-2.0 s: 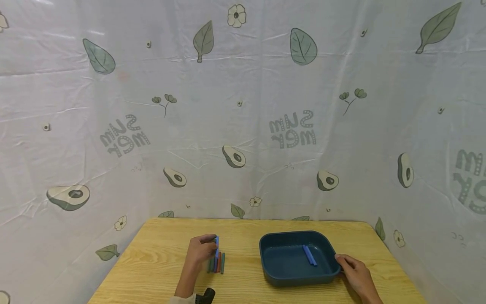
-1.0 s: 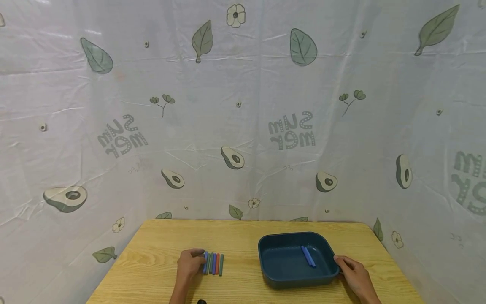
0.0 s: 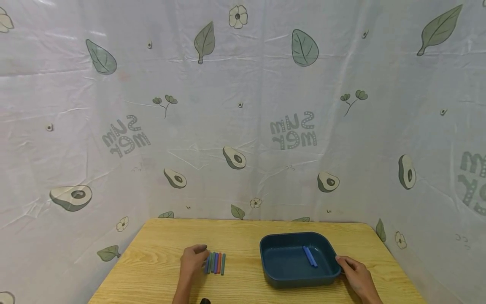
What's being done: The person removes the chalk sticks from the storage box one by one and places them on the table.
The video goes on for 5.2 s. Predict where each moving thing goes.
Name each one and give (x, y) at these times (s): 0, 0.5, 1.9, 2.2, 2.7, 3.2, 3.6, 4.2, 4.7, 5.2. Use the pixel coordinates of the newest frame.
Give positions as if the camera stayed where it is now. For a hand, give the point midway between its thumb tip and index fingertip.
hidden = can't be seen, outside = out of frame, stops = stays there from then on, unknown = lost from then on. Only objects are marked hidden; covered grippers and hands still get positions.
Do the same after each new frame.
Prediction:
left hand: (213, 249) (231, 243) (298, 239) (304, 243) (309, 246) (313, 249) (311, 251) (311, 252) (312, 251) (308, 247)

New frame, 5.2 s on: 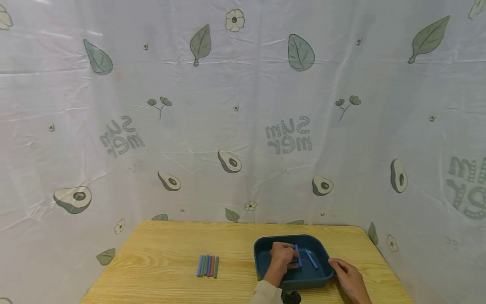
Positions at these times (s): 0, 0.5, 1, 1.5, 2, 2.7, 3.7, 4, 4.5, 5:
dark blue chalk stick: (298, 256) (290, 249) (273, 248) (254, 249) (237, 250) (215, 250) (198, 256) (198, 257) (198, 260) (197, 263)
left hand: (302, 250) (294, 244) (278, 243) (258, 242) (241, 243) (218, 246) (203, 250) (202, 253) stops

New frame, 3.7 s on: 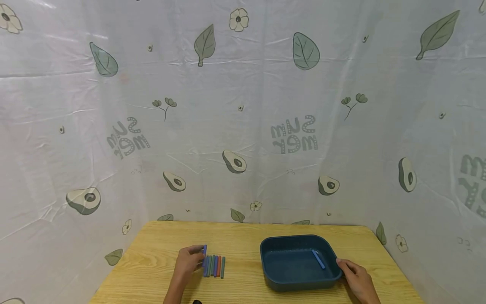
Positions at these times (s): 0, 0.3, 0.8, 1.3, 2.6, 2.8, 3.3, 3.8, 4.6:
left hand: (208, 251) (208, 253) (207, 257) (207, 257) (241, 240) (249, 238) (271, 235) (291, 239) (310, 250)

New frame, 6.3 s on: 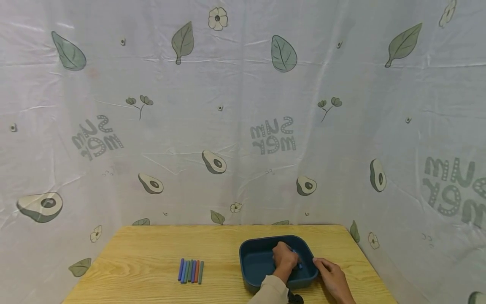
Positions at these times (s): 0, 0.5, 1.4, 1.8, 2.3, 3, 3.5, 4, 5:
light blue chalk stick: (298, 259) (298, 258) (292, 252) (284, 246) (265, 242) (229, 238) (207, 244) (186, 252) hidden
left hand: (301, 256) (301, 256) (297, 250) (289, 242) (268, 239) (232, 235) (210, 241) (189, 249) unknown

